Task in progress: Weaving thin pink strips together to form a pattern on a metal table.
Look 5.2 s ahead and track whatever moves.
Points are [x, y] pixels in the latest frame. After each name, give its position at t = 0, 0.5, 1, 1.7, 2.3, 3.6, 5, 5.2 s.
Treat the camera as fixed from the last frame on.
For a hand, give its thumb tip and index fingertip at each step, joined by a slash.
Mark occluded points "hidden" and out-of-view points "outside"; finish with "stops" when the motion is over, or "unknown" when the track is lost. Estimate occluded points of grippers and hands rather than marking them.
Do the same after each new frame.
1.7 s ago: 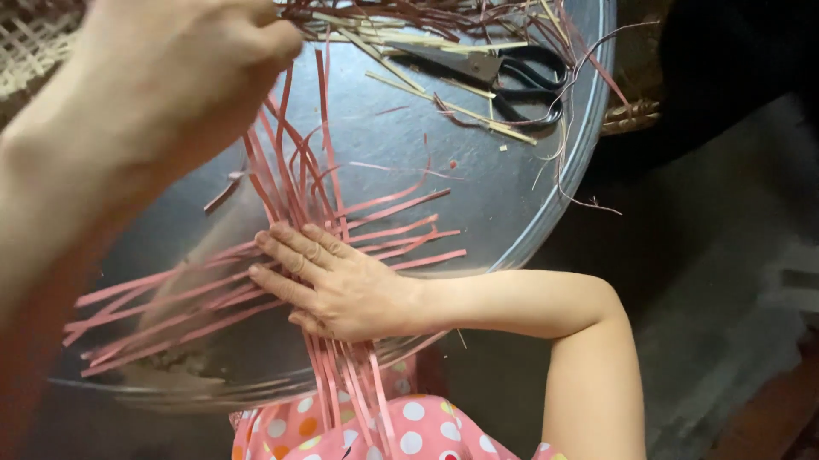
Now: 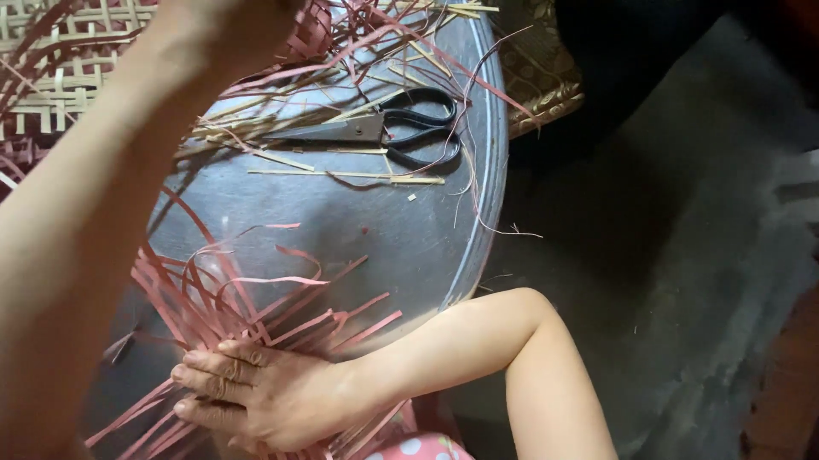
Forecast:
pink woven strip lattice: [250, 383] [256, 388] [234, 393] [215, 413] [210, 409] [222, 407] [226, 395] [227, 395]
long thin pink strip: hidden hidden hidden [50, 338] outside [58, 339] [98, 336] [91, 336]
right hand: [231, 441]/[181, 407] [232, 440]/[179, 406] [211, 445]/[170, 411] outside/[171, 429] outside/[168, 430] [199, 457]/[175, 420] [207, 443]/[178, 415] [208, 441]/[178, 413]

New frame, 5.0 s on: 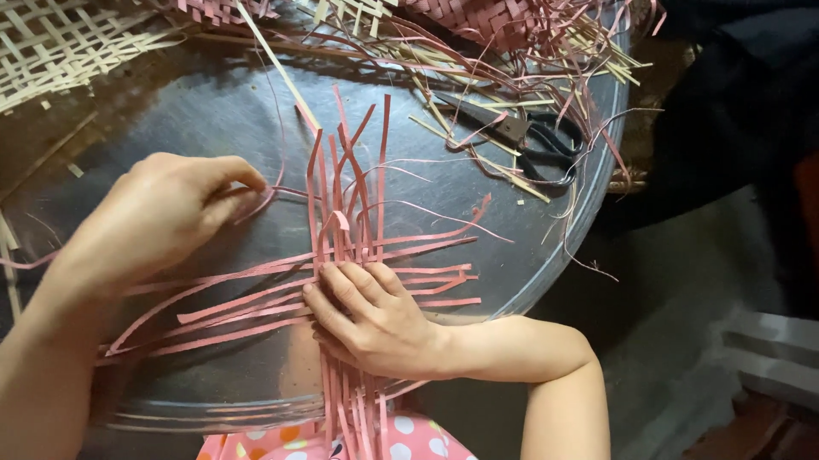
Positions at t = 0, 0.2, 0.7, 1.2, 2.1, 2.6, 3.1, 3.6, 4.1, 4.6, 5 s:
pink woven strip lattice: [351, 291] [350, 292] [348, 291] [344, 297] [349, 293] [348, 291] [348, 292] [352, 287] [342, 288] [333, 277] [337, 275]
long thin pink strip: [262, 189] [260, 186] [250, 193] [238, 188] [260, 203] [273, 231] [293, 228] [313, 221] [311, 218] [311, 213] [311, 201]
left hand: [257, 202]/[261, 200] [255, 198]/[260, 202] [248, 192]/[265, 200] [257, 182]/[257, 183] [264, 208]/[282, 214] [293, 232]/[303, 238] [309, 229]/[321, 209] [316, 223]/[310, 220] [310, 223]/[316, 223] [311, 218]/[313, 218] [299, 209]/[304, 206]
right hand: [317, 326]/[309, 290] [317, 325]/[309, 289] [314, 325]/[308, 289] [311, 328]/[303, 291] [317, 329]/[306, 290] [317, 329]/[306, 293] [318, 329]/[296, 290] [323, 309]/[322, 281] [353, 243]/[329, 232] [338, 211]/[332, 178] [341, 225]/[334, 215]

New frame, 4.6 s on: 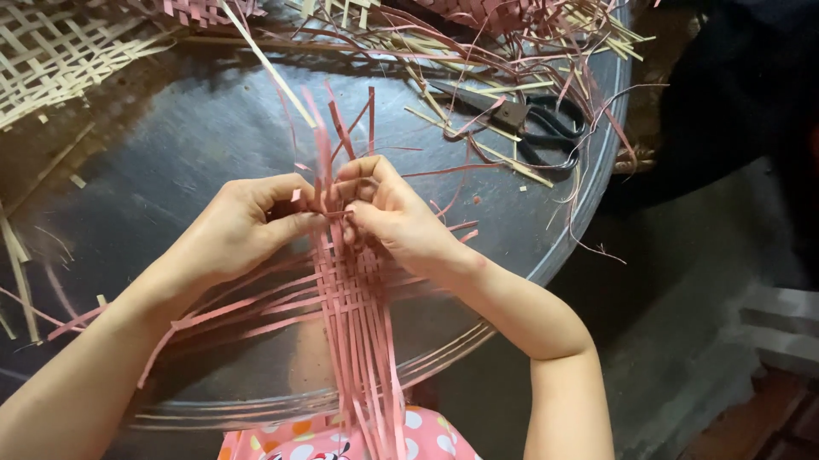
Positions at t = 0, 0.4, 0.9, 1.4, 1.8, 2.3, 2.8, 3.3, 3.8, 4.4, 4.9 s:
long thin pink strip: [322, 213] [322, 201] [330, 211] [338, 204] [339, 203] [337, 202] [332, 204] [336, 203] [335, 202] [336, 206] [338, 198]
left hand: [323, 218]/[324, 219] [310, 209]/[315, 206] [328, 220]/[325, 218] [334, 210]/[318, 222] [330, 211]/[316, 224] [328, 211]/[318, 221] [327, 206]/[327, 212] [337, 203]/[323, 216] [329, 207]/[320, 217] [336, 208]/[330, 214] [329, 208]/[330, 212]
right hand: [348, 210]/[341, 178] [352, 224]/[345, 214] [364, 207]/[349, 191] [344, 204]/[345, 192] [346, 205]/[348, 199] [348, 209]/[350, 207] [350, 216]/[342, 210] [350, 218]/[347, 203] [348, 230]/[343, 201] [347, 213]/[342, 197] [362, 208]/[360, 197]

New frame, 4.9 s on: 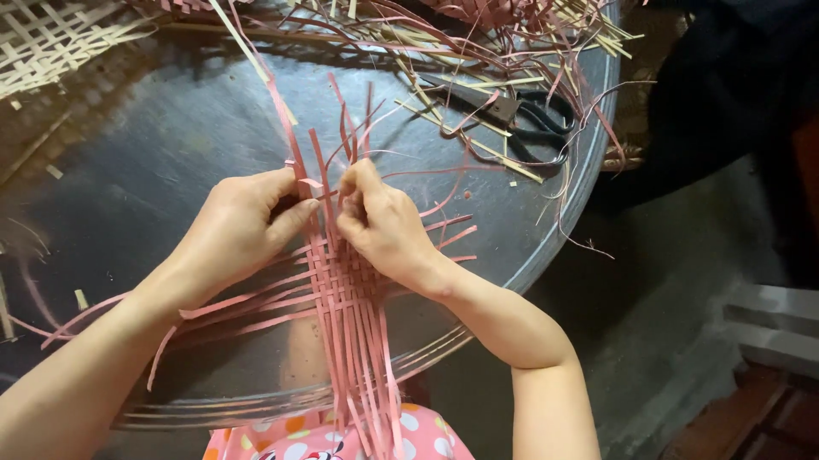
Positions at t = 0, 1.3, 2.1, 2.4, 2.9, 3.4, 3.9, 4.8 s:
pink woven strip lattice: [344, 276] [345, 277] [346, 278] [345, 277] [341, 275] [348, 277] [355, 276] [362, 270]
left hand: [314, 207]/[314, 211] [311, 206]/[305, 209] [312, 208]/[307, 208] [314, 206]/[309, 207] [306, 205]/[300, 206] [315, 206]/[310, 212] [286, 217]/[283, 208] [357, 291]/[365, 256]
right hand: [348, 207]/[345, 196] [356, 208]/[354, 201] [359, 216]/[355, 209] [364, 212]/[350, 191] [337, 201]/[331, 189] [349, 201]/[336, 199] [378, 209]/[376, 209] [416, 216]/[417, 214]

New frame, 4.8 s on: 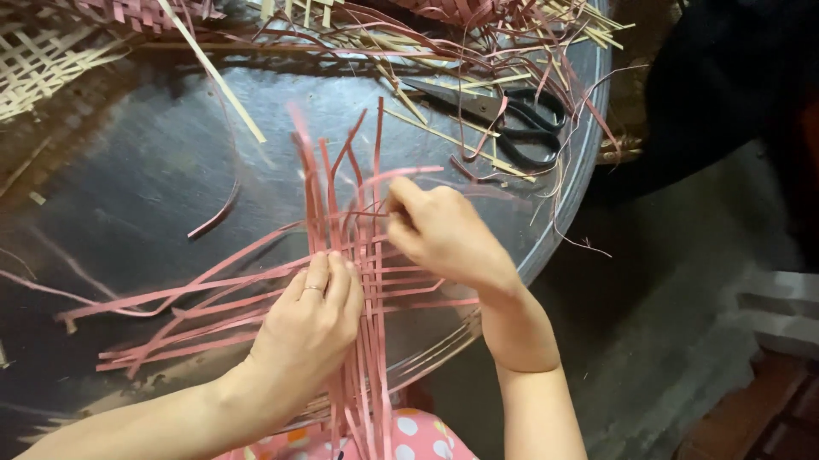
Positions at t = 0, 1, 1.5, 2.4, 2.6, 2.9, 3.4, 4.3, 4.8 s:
pink woven strip lattice: [348, 279] [350, 292] [346, 297] [348, 290] [346, 295] stops
long thin pink strip: [302, 222] [298, 226] [290, 239] [293, 229] [295, 229] [292, 227] [286, 218] stops
left hand: [344, 300]/[351, 264] [340, 241]/[352, 216] [339, 229]/[350, 223] [337, 230]/[350, 223] [337, 239]/[354, 225] [338, 237]/[354, 226] [348, 234]/[352, 228] [350, 234]/[351, 229] [357, 236]/[349, 231]
right hand: [399, 222]/[400, 219] [387, 250]/[382, 256] [368, 249]/[365, 230] [396, 218]/[388, 214] [394, 216]/[377, 217] [365, 221]/[348, 206] [378, 213]/[379, 207] [386, 210]/[377, 206] [378, 210]/[367, 194]

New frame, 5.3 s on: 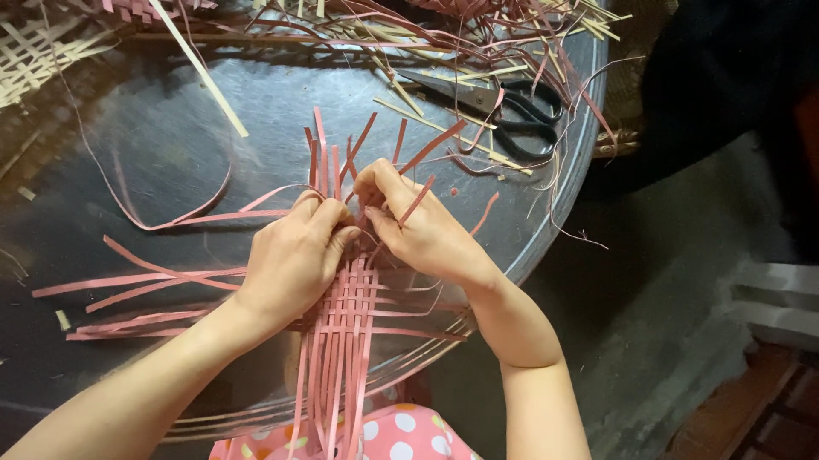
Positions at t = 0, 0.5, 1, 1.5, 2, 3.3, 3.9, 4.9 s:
long thin pink strip: [284, 213] [284, 214] [279, 218] [273, 222] [271, 223] [265, 220] stops
right hand: [370, 215]/[358, 195] [364, 212]/[350, 184] [365, 213]/[356, 183] [379, 218]/[350, 194] [381, 227]/[361, 229] [390, 232]/[379, 218] [371, 211]/[373, 203] [382, 225]/[374, 223]

